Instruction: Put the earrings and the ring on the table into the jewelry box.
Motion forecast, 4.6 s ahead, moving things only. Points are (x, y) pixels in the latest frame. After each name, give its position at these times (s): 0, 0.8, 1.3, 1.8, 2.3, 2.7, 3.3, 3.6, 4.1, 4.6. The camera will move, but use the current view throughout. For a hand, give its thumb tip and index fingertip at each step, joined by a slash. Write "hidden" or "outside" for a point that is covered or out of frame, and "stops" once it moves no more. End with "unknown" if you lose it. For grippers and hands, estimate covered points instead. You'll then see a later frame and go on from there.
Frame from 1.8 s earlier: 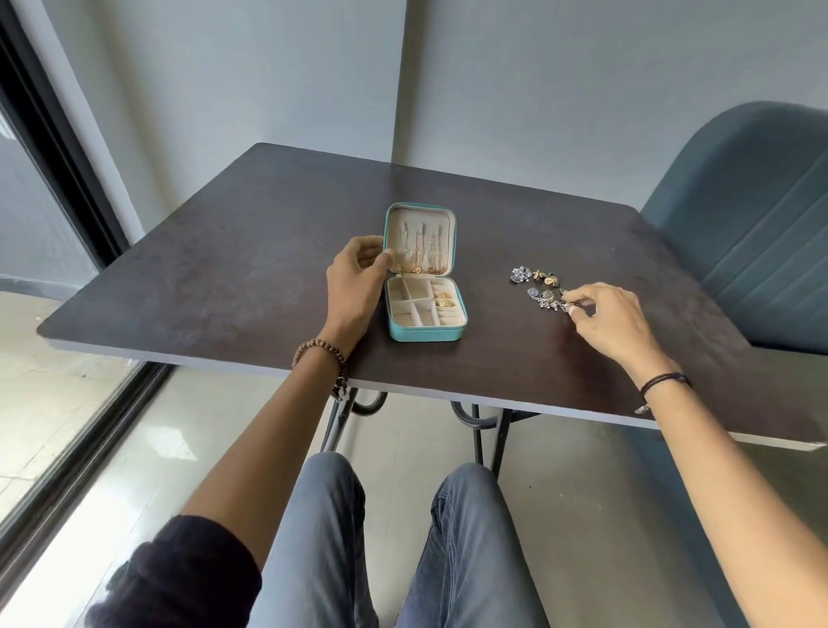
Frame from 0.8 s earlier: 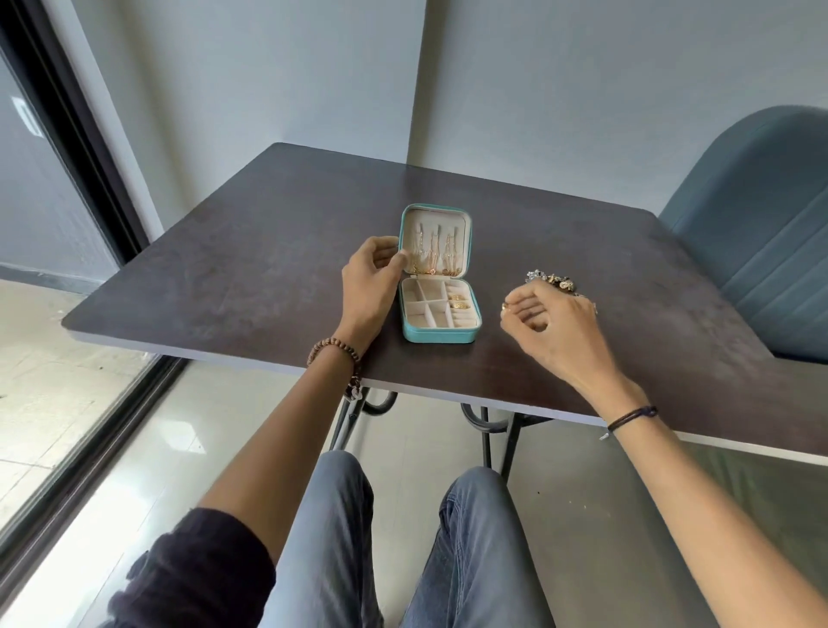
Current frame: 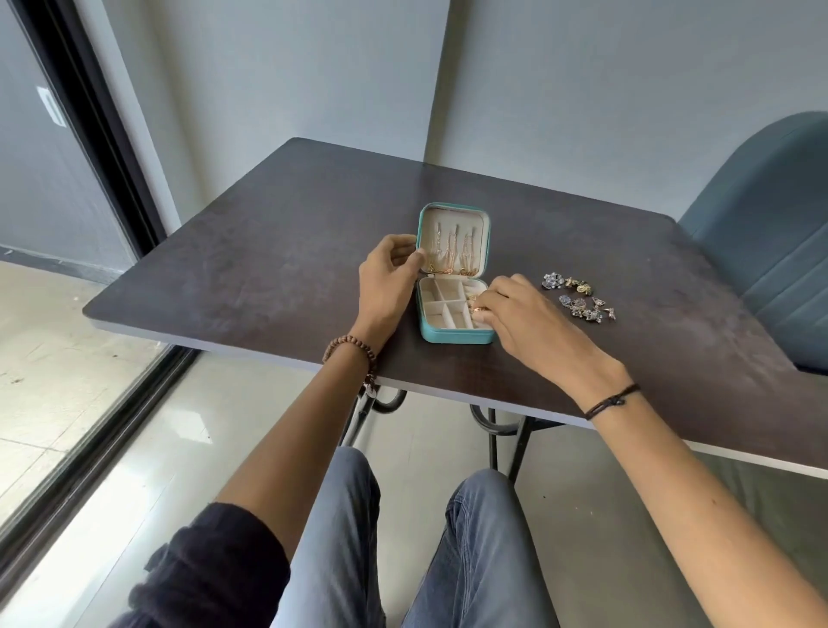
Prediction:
right hand: (481, 311)/(483, 308) (498, 313)/(491, 305) (500, 307)/(492, 303) (499, 312)/(488, 307) (474, 314)/(487, 314) (489, 305)/(494, 309) (592, 279)/(585, 276) (597, 280)/(580, 271) (603, 289)/(579, 278) (583, 296)/(579, 290)

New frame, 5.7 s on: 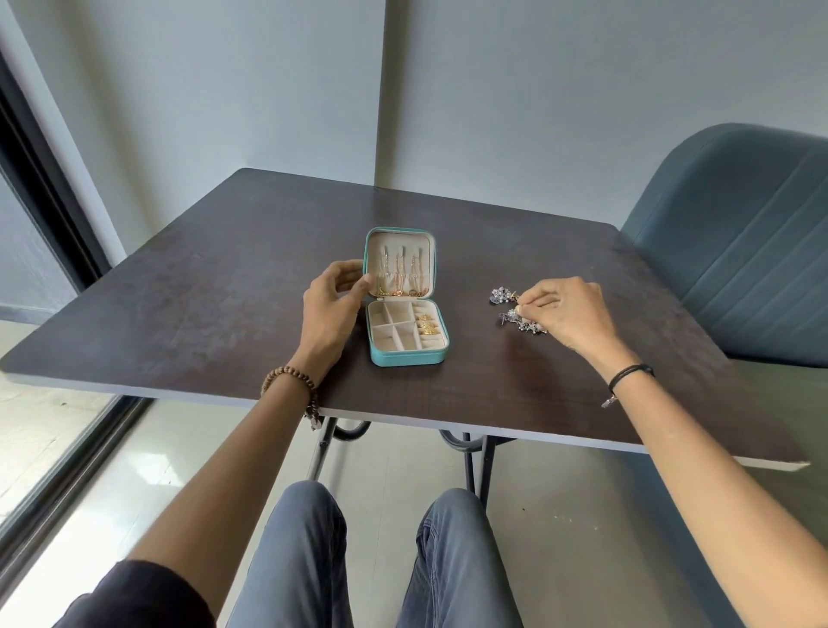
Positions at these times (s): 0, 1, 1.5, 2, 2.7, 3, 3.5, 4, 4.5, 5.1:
teal jewelry box: (402, 299) (404, 298) (405, 299) (406, 299) (376, 296) (342, 293) stops
gold ring: (519, 308) (427, 330) (426, 336) (427, 338) (352, 334) stops
left hand: (368, 276)/(366, 266) (369, 276)/(364, 265) (369, 277)/(365, 266) (369, 278)/(364, 267) (337, 272)/(336, 263) (303, 275)/(298, 265) (331, 324)/(320, 301) (322, 322)/(320, 299) (333, 323)/(324, 299) (481, 312)/(483, 295)
right hand: (522, 310)/(522, 306) (440, 328)/(438, 331) (442, 339)/(428, 335) (452, 334)/(440, 323) (419, 328)/(412, 327) (378, 327)/(373, 326) (356, 333)/(368, 320) (358, 333)/(366, 316) (374, 326)/(382, 320) (509, 303)/(508, 300)

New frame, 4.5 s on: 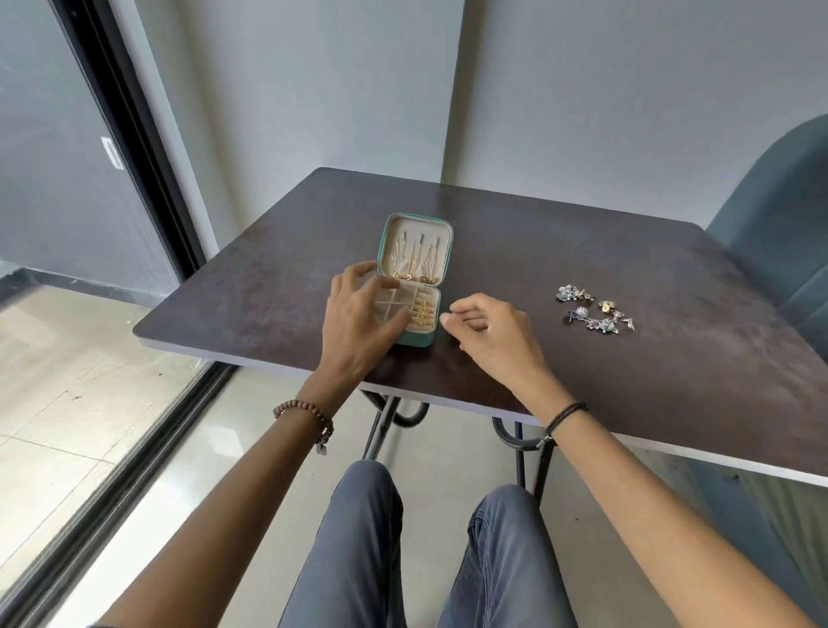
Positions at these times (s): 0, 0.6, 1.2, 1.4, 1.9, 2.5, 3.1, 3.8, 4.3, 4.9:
green and gold earring: (585, 298) (586, 293) (587, 289) (587, 288) (593, 264) (586, 256) (582, 256) (582, 257) (588, 255) (590, 257)
green and gold earring: (607, 307) hidden hidden hidden (607, 271) (601, 267) (602, 261) stops
left hand: (405, 310)/(397, 287) (550, 306)/(552, 290) (587, 292)/(593, 279) (591, 289)/(590, 278) (588, 268)/(592, 255) (584, 262)/(586, 256) (579, 263)/(583, 251) (582, 269)/(582, 259) stops
right hand: (444, 314)/(451, 310) (579, 300)/(579, 297) (597, 301)/(600, 296) (591, 290)/(602, 284) (611, 276)/(610, 265) (603, 273)/(604, 262) (599, 269)/(603, 255) (601, 266)/(602, 253) (601, 261)/(604, 253) (609, 258)/(606, 250)

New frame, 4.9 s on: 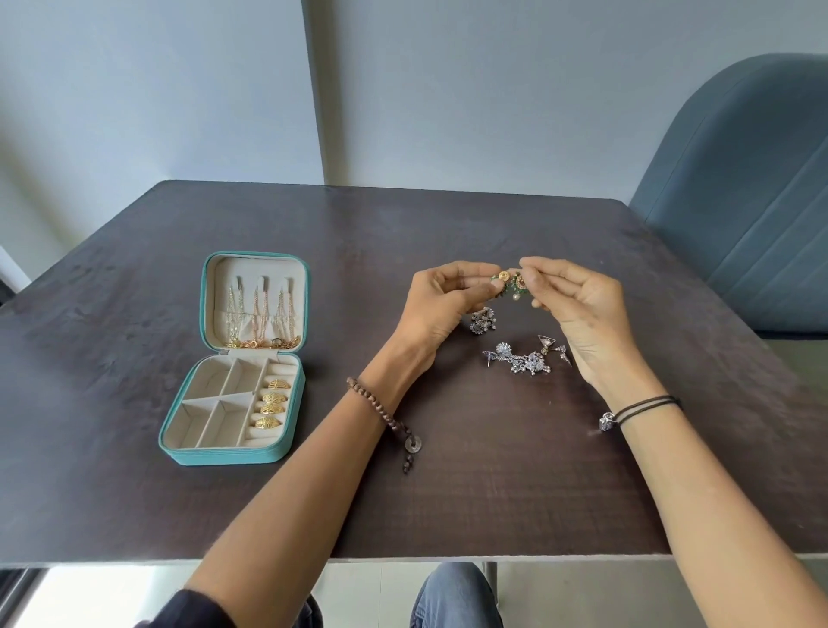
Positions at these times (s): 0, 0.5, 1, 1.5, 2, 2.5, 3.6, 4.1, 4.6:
green and gold earring: (502, 281) (427, 270) (421, 275) (415, 280) (409, 285) stops
green and gold earring: (517, 282) (439, 274) (430, 288) stops
small rose-gold earring: (546, 342) (546, 342) (546, 342) (546, 342) (546, 342) (536, 339) hidden (519, 306) (519, 301)
small rose-gold earring: (561, 351) (561, 351) (561, 351) (561, 351) (561, 351) (545, 342) hidden (531, 307) (526, 307)
left hand: (499, 289)/(495, 277) (426, 270)/(423, 269) (406, 273)/(406, 269) (470, 285)/(472, 282) (513, 302)/(503, 307) (535, 335)/(520, 334) (545, 330)/(544, 325) (522, 287)/(519, 296) (520, 292)/(520, 293)
right hand: (526, 275)/(523, 264) (442, 269)/(441, 260) (425, 281)/(429, 274) (492, 292)/(491, 287) (549, 319)/(552, 329) (550, 356)/(543, 337) (547, 325)/(543, 313) (540, 313)/(531, 309) (529, 303)/(528, 288)

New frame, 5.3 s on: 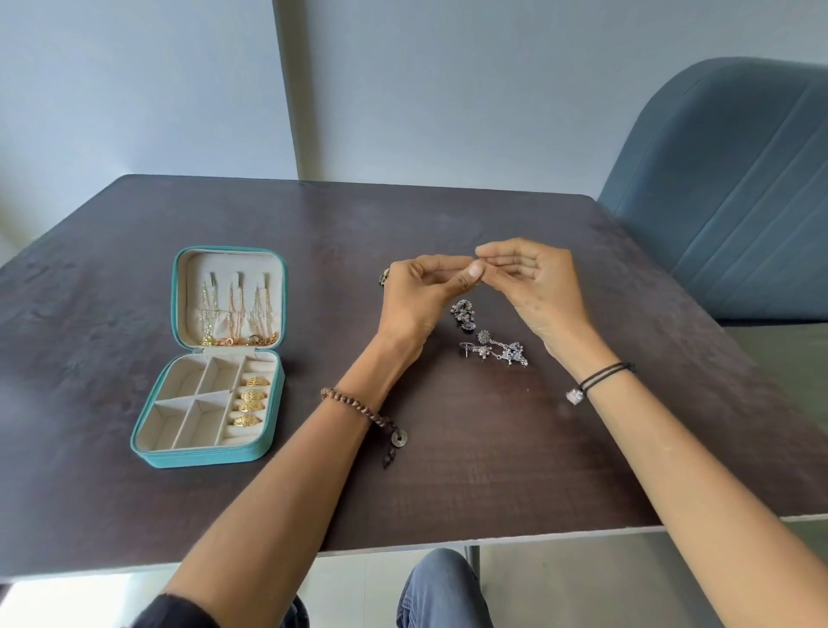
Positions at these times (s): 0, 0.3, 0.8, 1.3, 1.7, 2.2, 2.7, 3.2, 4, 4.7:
small rose-gold earring: (477, 278) (467, 270) (453, 282) (459, 286) stops
silver dangling earring: (463, 319) (463, 319) (463, 319) (463, 319) (463, 319) (458, 316) (452, 313) (446, 311) (437, 304) (412, 332)
silver dangling earring: (462, 308) (462, 308) (462, 308) (462, 308) (462, 308) (465, 318) (473, 290) (493, 303) (475, 308) (433, 330)
left hand: (477, 273)/(471, 270) (444, 255)/(434, 258) (453, 279)/(449, 275) (452, 281)/(446, 280) (456, 270)/(453, 275) (444, 315)/(463, 312) (471, 328)/(480, 315) (455, 316)/(455, 309) (430, 291)/(437, 294) (415, 297)/(413, 297)
right hand: (474, 267)/(479, 255) (464, 260)/(465, 252) (449, 278)/(456, 271) (461, 276)/(462, 270) (471, 276)/(472, 275) (465, 305)/(464, 301) (486, 278)/(483, 279) (493, 261)/(483, 279) (475, 276)/(477, 274) (439, 291)/(436, 290)

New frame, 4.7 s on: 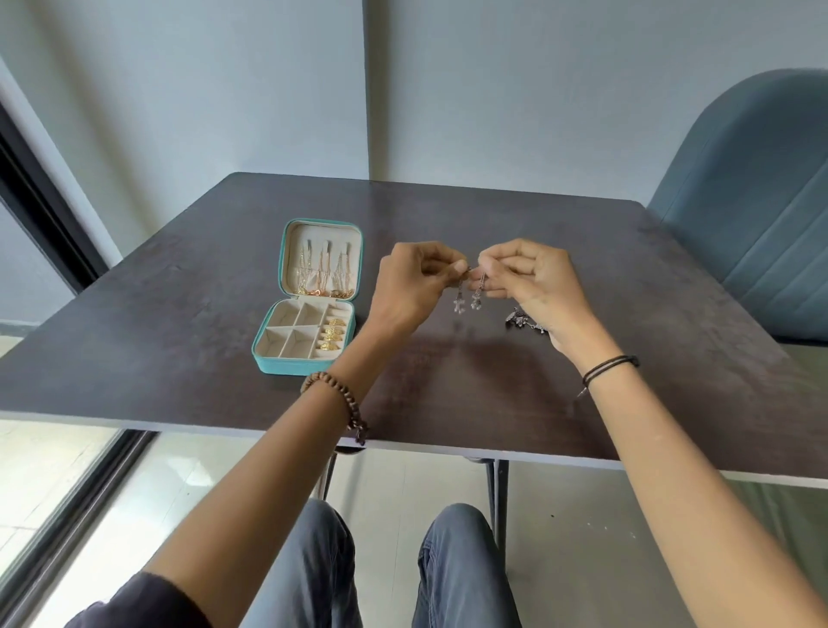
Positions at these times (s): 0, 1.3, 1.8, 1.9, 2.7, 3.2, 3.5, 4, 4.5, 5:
silver dangling earring: (459, 298) (446, 323) (442, 316) (441, 315) (438, 307) (438, 307) (438, 307) hidden hidden hidden
silver dangling earring: (477, 293) (460, 319) (457, 312) (457, 311) (453, 301) (450, 294) (450, 294) hidden hidden hidden
silver flower drop earring: (516, 321) hidden hidden hidden (524, 321) (515, 324) (536, 326) (517, 325) (505, 335) (482, 333)
silver flower drop earring: (536, 325) (536, 325) (536, 325) (536, 325) (536, 325) (543, 326) (547, 326) (534, 316) (532, 330) (503, 317)
left hand: (465, 266)/(463, 267) (442, 294)/(443, 301) (434, 285)/(434, 283) (428, 285)/(434, 284) (516, 310)/(514, 307) (513, 324)/(507, 315) (533, 315)/(507, 318) (535, 287)/(528, 293) (530, 306)/(521, 300) (493, 311)/(492, 301)
right hand: (484, 262)/(482, 262) (458, 293)/(457, 290) (451, 287)/(451, 284) (455, 286)/(453, 284) (541, 297)/(539, 292) (521, 314)/(518, 312) (537, 298)/(535, 303) (537, 275)/(536, 272) (537, 304)/(535, 291) (507, 312)/(504, 298)

